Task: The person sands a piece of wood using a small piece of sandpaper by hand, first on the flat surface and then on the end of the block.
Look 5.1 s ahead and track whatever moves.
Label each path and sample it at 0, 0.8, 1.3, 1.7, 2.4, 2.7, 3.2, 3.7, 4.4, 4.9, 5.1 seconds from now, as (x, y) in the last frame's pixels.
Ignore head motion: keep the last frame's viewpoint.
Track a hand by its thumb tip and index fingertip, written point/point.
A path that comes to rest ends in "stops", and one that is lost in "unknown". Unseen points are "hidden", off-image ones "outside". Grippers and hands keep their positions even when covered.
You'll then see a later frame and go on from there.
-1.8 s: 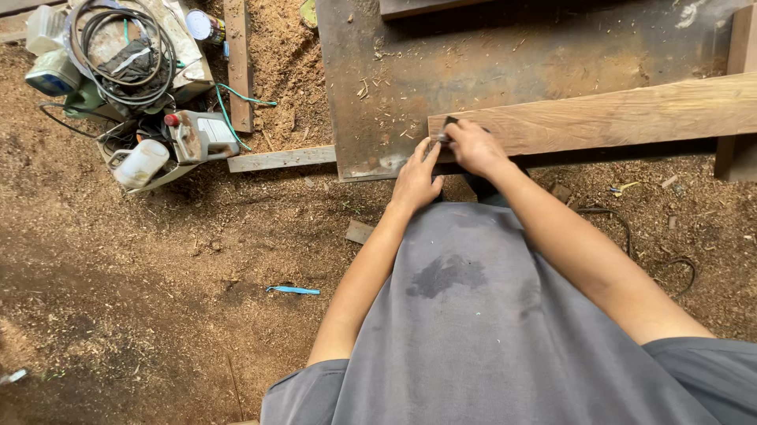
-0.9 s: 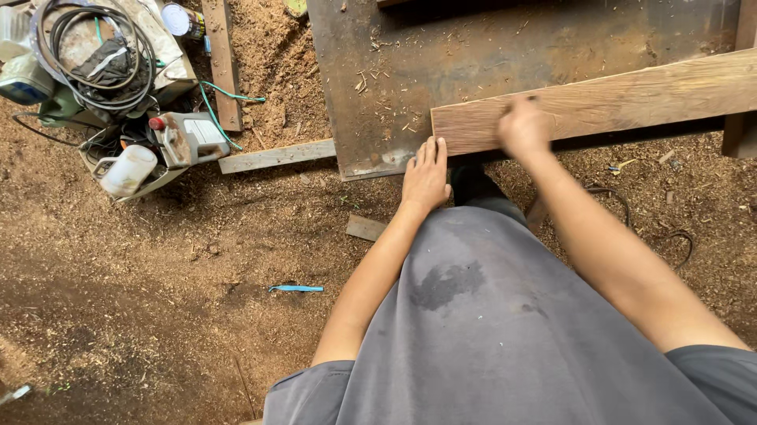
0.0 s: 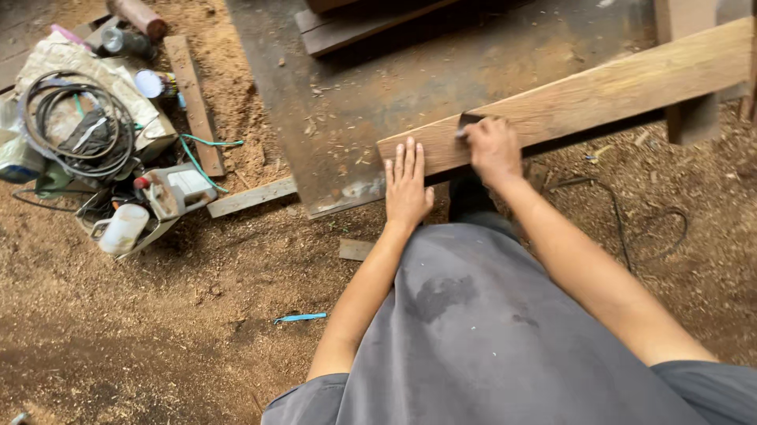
long light-brown wooden plank: (570, 106) (565, 116) (560, 117) (565, 113) (567, 88) (578, 83) (557, 86) (547, 103) (544, 114) (522, 119) (527, 122)
small dark piece of sandpaper: (470, 125) (518, 115) (537, 111) (607, 97) (541, 95) (560, 67) (544, 75) (542, 89) (570, 101) (602, 92) (603, 97)
left hand: (428, 189)/(416, 144) (471, 174)/(483, 120) (469, 172)/(482, 118) (470, 170)/(483, 113) (477, 140)/(475, 104) (494, 142)/(470, 99) (485, 121)/(498, 88) (490, 134)/(499, 105) (510, 153)/(500, 92) (552, 145)/(558, 85) (558, 149)/(561, 90)
right hand: (471, 140)/(466, 134) (516, 131)/(507, 112) (541, 119)/(528, 108) (589, 106)/(586, 92) (529, 117)/(523, 105) (549, 91)/(551, 68) (538, 110)/(530, 73) (529, 132)/(525, 94) (551, 127)/(543, 114) (599, 122)/(595, 103) (608, 119)/(602, 79)

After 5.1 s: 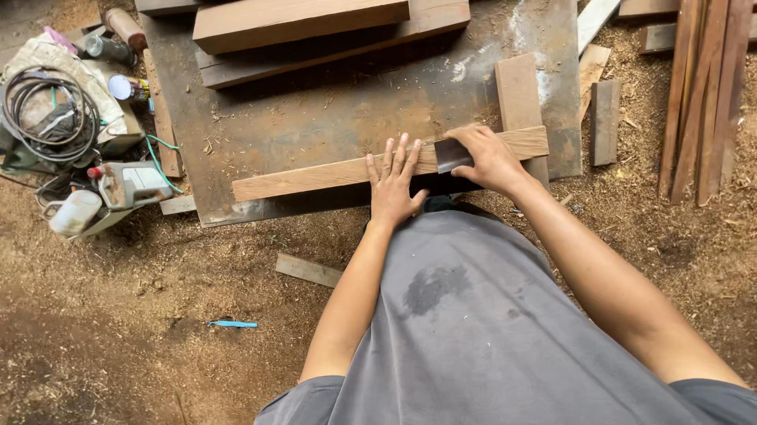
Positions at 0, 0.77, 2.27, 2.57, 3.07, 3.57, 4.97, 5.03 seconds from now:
long light-brown wooden plank: (393, 166) (388, 168) (383, 165) (383, 164) (392, 157) (393, 154) (401, 135) (402, 138)
small dark piece of sandpaper: (453, 155) (488, 142) (456, 137) (398, 150) (388, 147) (410, 143) (356, 150) (357, 150)
left hand: (426, 195)/(417, 143) (422, 194)/(417, 145) (425, 206)/(413, 158) (399, 207)/(392, 170) (359, 212)/(351, 172) (351, 214)/(347, 174) (329, 194)/(314, 157) (329, 197)/(318, 159)
right hand: (459, 175)/(452, 139) (492, 166)/(474, 127) (460, 143)/(452, 134) (402, 153)/(396, 144) (388, 149)/(390, 143) (410, 142)/(411, 138) (360, 167)/(347, 153) (362, 167)/(349, 153)

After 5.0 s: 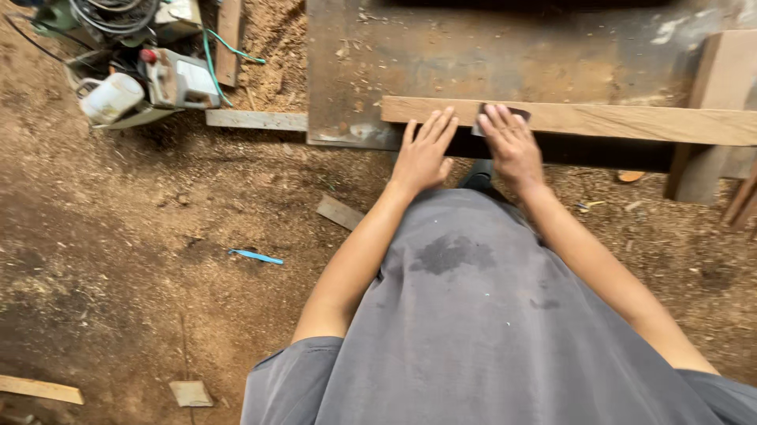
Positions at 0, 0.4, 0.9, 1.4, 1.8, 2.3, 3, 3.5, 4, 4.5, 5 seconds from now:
long light-brown wooden plank: (574, 120) (584, 118) (567, 115) (563, 122) (565, 122) (580, 132) (603, 143) (569, 141) (577, 146) (577, 144) (587, 143)
small dark piece of sandpaper: (502, 118) (509, 121) (443, 109) (437, 105) (393, 114) (471, 116) (593, 141) (628, 143) (644, 133) (601, 128) (572, 143)
left hand: (447, 162)/(455, 116) (437, 161)/(448, 118) (424, 151)/(423, 111) (399, 141)/(399, 108) (385, 126)/(383, 98) (424, 147)/(423, 101) (506, 173)/(521, 119) (558, 180)/(574, 114) (561, 168)/(540, 113) (534, 187)/(544, 129) (524, 190)/(546, 135)
right hand: (498, 139)/(489, 119) (495, 140)/(493, 119) (440, 119)/(441, 110) (425, 117)/(430, 104) (401, 137)/(395, 122) (465, 129)/(463, 121) (586, 158)/(587, 155) (622, 165)/(618, 156) (635, 149)/(629, 137) (604, 145)/(588, 127) (576, 170)/(565, 147)

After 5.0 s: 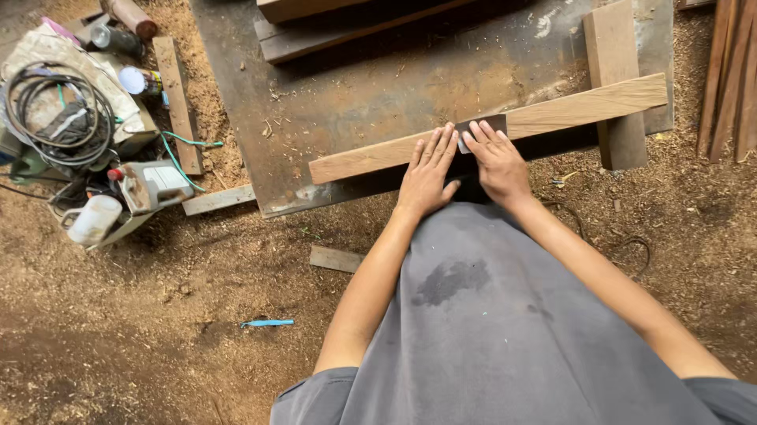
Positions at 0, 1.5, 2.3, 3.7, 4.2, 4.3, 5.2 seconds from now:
long light-brown wooden plank: (491, 128) (461, 128) (455, 125) (500, 110) (494, 107) stops
small dark piece of sandpaper: (480, 131) (591, 95) (584, 81) (540, 94) (525, 96) (499, 101) (458, 112)
left hand: (457, 185)/(454, 132) (528, 161)/(529, 110) (502, 160)/(479, 115) (457, 177)/(446, 128) (456, 172)/(439, 126) (459, 168)/(439, 123) (438, 165)/(416, 125)
right hand: (493, 153)/(476, 136) (583, 117)/(576, 92) (580, 102)/(568, 85) (545, 120)/(545, 61) (540, 119)/(514, 75) (517, 122)/(490, 80) (476, 130)/(452, 90)

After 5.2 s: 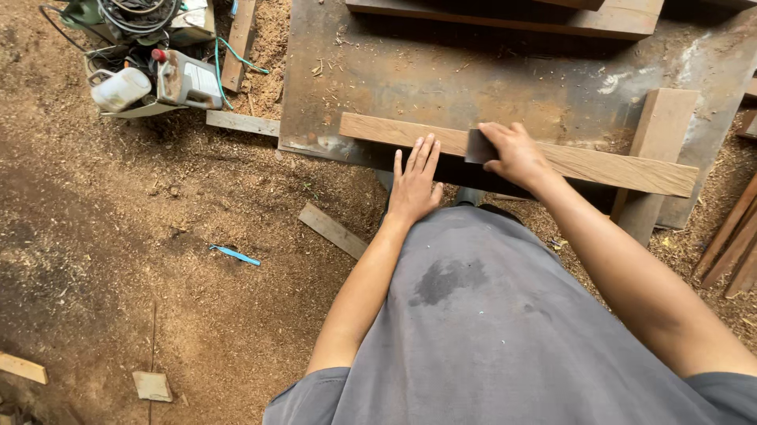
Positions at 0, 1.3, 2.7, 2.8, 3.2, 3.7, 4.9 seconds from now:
long light-brown wooden plank: (515, 153) (556, 156) (553, 161) (558, 167) (559, 171) (553, 172) (539, 162)
small dark piece of sandpaper: (479, 146) (441, 145) (440, 150) (465, 156) (467, 160) (469, 159) (487, 146)
left hand: (439, 187)/(435, 141) (407, 173)/(404, 139) (409, 178)/(406, 145) (412, 182)/(411, 148) (418, 193)/(427, 147) (427, 192)/(435, 145) (480, 192)/(486, 139)
right hand: (488, 170)/(482, 124) (448, 168)/(444, 123) (446, 172)/(446, 132) (467, 178)/(471, 137) (471, 181)/(472, 138) (470, 181)/(472, 138) (492, 167)/(491, 123)

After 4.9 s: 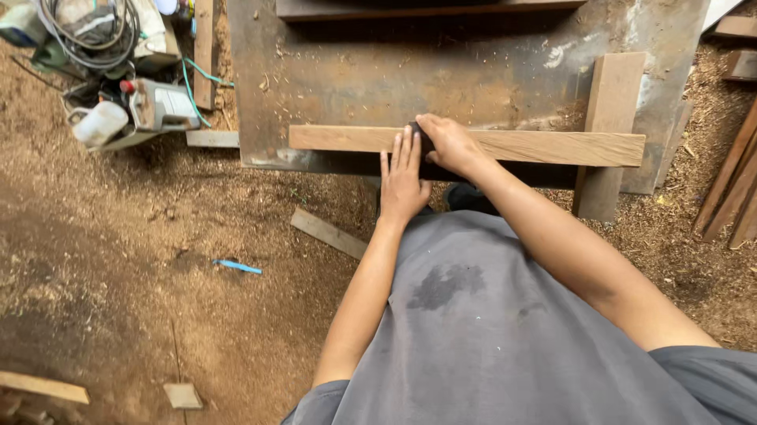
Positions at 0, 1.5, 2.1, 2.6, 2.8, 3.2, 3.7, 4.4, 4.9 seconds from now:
long light-brown wooden plank: (467, 144) (443, 142) (454, 141) stops
small dark piece of sandpaper: (421, 137) (449, 138) (459, 142) (455, 145) (467, 146) (464, 142) (449, 143) (459, 145) (456, 148)
left hand: (420, 181)/(413, 131) (440, 162)/(439, 151) (433, 160)/(436, 138) (427, 153)/(430, 121) (422, 148)/(426, 121) (406, 156)/(425, 116) stops
right hand: (429, 156)/(419, 115) (452, 147)/(456, 145) (457, 163)/(459, 114) (452, 166)/(452, 124) (463, 168)/(464, 124) (461, 163)/(464, 119) (444, 164)/(447, 123) (453, 168)/(462, 123) (450, 168)/(460, 127)

